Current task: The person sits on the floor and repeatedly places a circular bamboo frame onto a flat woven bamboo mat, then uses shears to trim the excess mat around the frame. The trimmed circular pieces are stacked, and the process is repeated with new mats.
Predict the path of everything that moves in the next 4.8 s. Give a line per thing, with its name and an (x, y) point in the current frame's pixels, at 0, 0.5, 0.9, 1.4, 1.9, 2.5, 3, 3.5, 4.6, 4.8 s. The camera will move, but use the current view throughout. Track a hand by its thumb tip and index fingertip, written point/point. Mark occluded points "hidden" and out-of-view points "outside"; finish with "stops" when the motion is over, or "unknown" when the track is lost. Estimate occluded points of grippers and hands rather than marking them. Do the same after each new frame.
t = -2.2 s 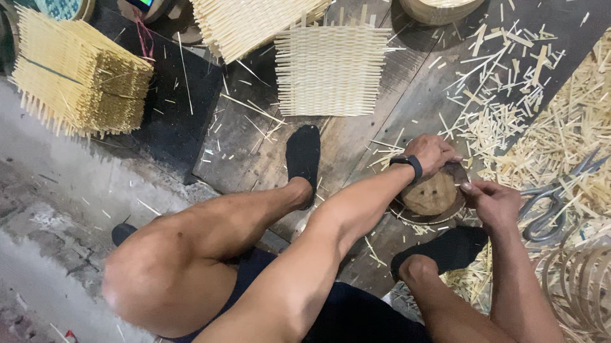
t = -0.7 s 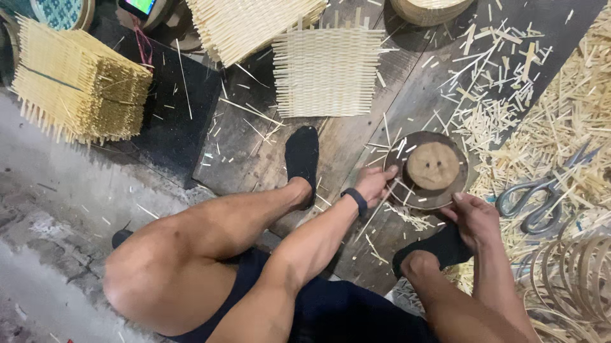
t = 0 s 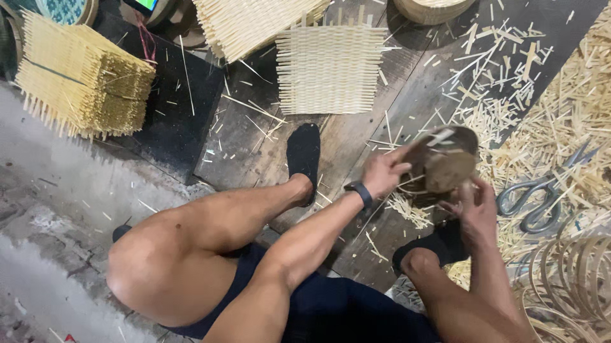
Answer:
round dark wooden mold: (441, 164) (470, 175) (472, 176) (473, 177) (472, 177) (471, 177) (472, 180) (474, 176) (418, 199) (424, 195)
round woven bamboo tray: (432, 157) (473, 163) (476, 164) (476, 165) (476, 163) (475, 163) (474, 164) (474, 160) (431, 155) (439, 152)
left hand: (408, 168)/(410, 154) (443, 181)/(450, 156) (446, 184)/(443, 163) (450, 183)/(448, 164) (451, 183)/(449, 161) (451, 182)/(451, 161) (452, 181)/(452, 159) (469, 169)/(470, 150) (419, 106)/(414, 111) (447, 129)/(441, 121)
right hand: (460, 186)/(466, 179) (464, 186)/(481, 179) (468, 188)/(483, 180) (472, 187)/(485, 178) (471, 187)/(484, 178) (469, 189)/(485, 176) (469, 189)/(485, 176) (460, 189)/(478, 175) (464, 193)/(460, 187) (470, 200)/(467, 192)

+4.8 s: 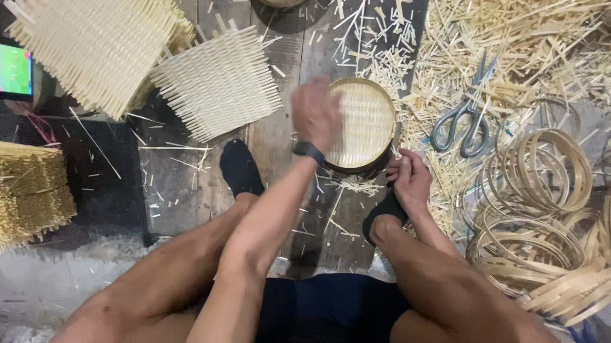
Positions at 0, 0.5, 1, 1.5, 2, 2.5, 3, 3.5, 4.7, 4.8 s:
round dark wooden mold: (363, 169) (352, 138) (352, 138) (352, 138) (352, 138) hidden hidden hidden hidden hidden
round woven bamboo tray: (357, 124) (357, 38) outside outside outside stops
woven bamboo mat: (219, 84) (219, 84) (219, 84) (219, 84) (226, 84) (353, 132) (363, 136) (352, 134) stops
bamboo hoop: hidden hidden hidden hidden hidden hidden hidden hidden (393, 298) (377, 292)
left hand: (348, 104)/(342, 98) (332, 98)/(341, 81) (280, 6)/outside outside (199, 108)/(183, 105) (306, 138)/(304, 132) (322, 139)/(319, 137) (306, 135)/(291, 121) (334, 213)/(354, 234) (327, 194)/(352, 223)
right hand: (401, 157)/(397, 150) (391, 164)/(389, 159) (385, 166)/(385, 159) (382, 166)/(384, 157) (381, 168)/(384, 160) (417, 142)/(408, 137) (401, 143)/(407, 139) (518, 158)/(546, 150) (360, 231)/(372, 224) (348, 231)/(359, 225)

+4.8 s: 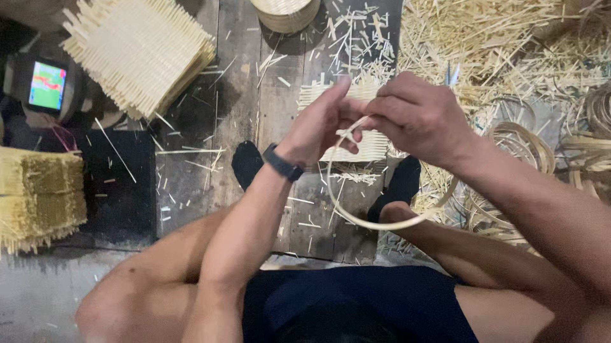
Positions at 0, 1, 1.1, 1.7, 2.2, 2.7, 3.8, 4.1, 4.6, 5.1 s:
woven bamboo mat: (344, 121) (344, 121) (344, 121) (344, 121) (348, 116) (345, 117) (351, 118) (364, 110) (352, 121) (349, 120)
bamboo hoop: (391, 171) (363, 112) (365, 114) (355, 98) (350, 113) (346, 115) (354, 115) (360, 104) (355, 111) (354, 108)
left hand: (347, 86)/(366, 124) (319, 63)/(321, 81) (318, 58)/(316, 78) (310, 93)/(313, 88) (314, 117)/(311, 110) (310, 119)/(304, 112) (328, 90)/(327, 85) (354, 74)/(354, 73) (353, 80)/(352, 82) (348, 73)/(343, 71)
right hand: (365, 118)/(374, 109) (417, 65)/(405, 93) (407, 68)/(405, 102) (393, 97)/(397, 95) (385, 113)/(389, 105) (380, 116)/(385, 109) (364, 127)/(378, 98) (335, 145)/(335, 116) (366, 81)/(367, 80) (361, 68)/(358, 71)

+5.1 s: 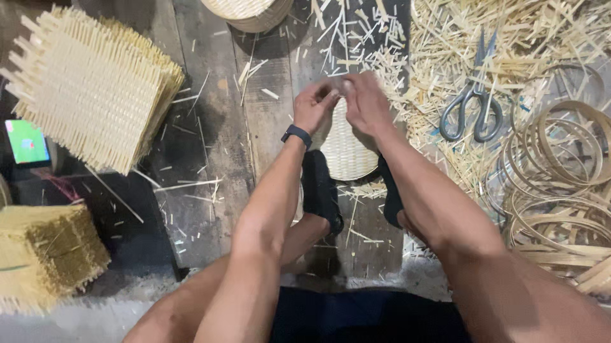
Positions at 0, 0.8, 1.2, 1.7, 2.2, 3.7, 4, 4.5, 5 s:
round dark wooden mold: hidden hidden (349, 148) (345, 139) (360, 142) (369, 138) (364, 140) (363, 142) (361, 145)
woven bamboo mat: (347, 138) (348, 155) (377, 164) (387, 137) (402, 142) (409, 145) hidden hidden hidden
bamboo hoop: (347, 134) (348, 154) (346, 147) (345, 139) (360, 142) (369, 138) (364, 140) (363, 142) (361, 145)
large metal shears: (476, 89) (476, 89) (476, 89) (471, 117) (442, 150) (417, 117) (419, 119) (412, 117) (416, 121)
left hand: (335, 91)/(330, 86) (344, 142)/(337, 117) (336, 178)/(347, 173) (367, 156)/(341, 120) (381, 160)/(355, 127) (379, 161)/(363, 117) (379, 161)/(350, 118) (381, 164)/(358, 116) (379, 169)/(364, 119)
right hand: (349, 88)/(347, 86) (454, 127)/(464, 109) (476, 178)/(481, 172) (456, 134)/(472, 125) (433, 162)/(453, 156) (432, 132)/(450, 118) (426, 137)/(449, 119) stops

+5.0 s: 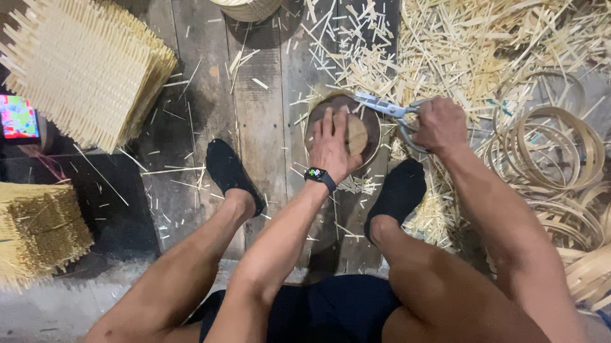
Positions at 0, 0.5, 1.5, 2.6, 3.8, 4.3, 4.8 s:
round dark wooden mold: (343, 132) (342, 129) (346, 133) (345, 139) (353, 145) (347, 137) (346, 138)
bamboo hoop: (343, 132) (342, 129) (346, 133) (345, 139) (353, 143) (345, 139) (341, 140)
large metal shears: (398, 111) (406, 112) (397, 108) (467, 91) stops
left hand: (360, 157)/(345, 106) (364, 152)/(341, 104) (347, 170)/(358, 118) (355, 171)/(347, 123) (318, 145)/(312, 143) (313, 147)/(317, 146) (325, 157)/(327, 159)
right hand: (408, 125)/(428, 112) (416, 125)/(436, 119) (408, 123)/(428, 103) (449, 117)/(475, 103) (385, 146)/(388, 150) (383, 153)/(382, 153) (375, 156)/(382, 154)

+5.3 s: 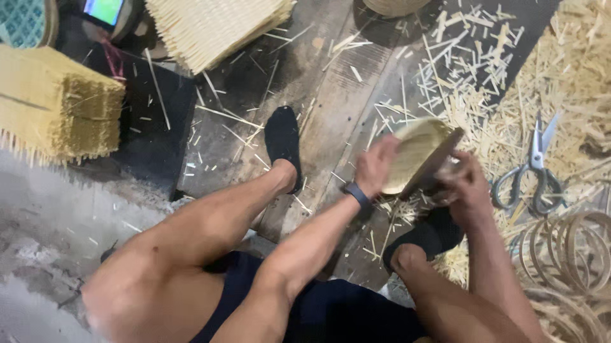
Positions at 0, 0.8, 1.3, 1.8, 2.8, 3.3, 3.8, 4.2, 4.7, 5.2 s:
round dark wooden mold: (435, 166) (508, 189) (510, 191) (512, 184) (440, 151) (413, 147) (414, 147) (413, 143) stops
woven bamboo mat: (412, 154) (388, 114) outside outside outside stops
bamboo hoop: (412, 154) (388, 114) outside outside outside stops
woven bamboo mat: (215, 23) (215, 23) (215, 23) (215, 23) (215, 23) (202, 4) (220, 12) (192, 2) (232, 12) (256, 17)
left hand: (394, 149)/(393, 144) (404, 155)/(408, 139) (393, 46)/(415, 36) (387, 3)/outside (403, 130)/(405, 122) (231, 41)/outside (252, 69)/(238, 53) (197, 6)/outside (251, 59)/(223, 7) (221, 50)/(216, 49)
right hand: (445, 177)/(453, 155) (482, 191)/(537, 177) (482, 194)/(541, 179) (482, 193)/(538, 175) (485, 158)/(465, 152) (433, 165)/(426, 166) (434, 167)/(426, 167) (435, 168)/(433, 170) (431, 175)/(428, 176) (432, 176)/(429, 177)

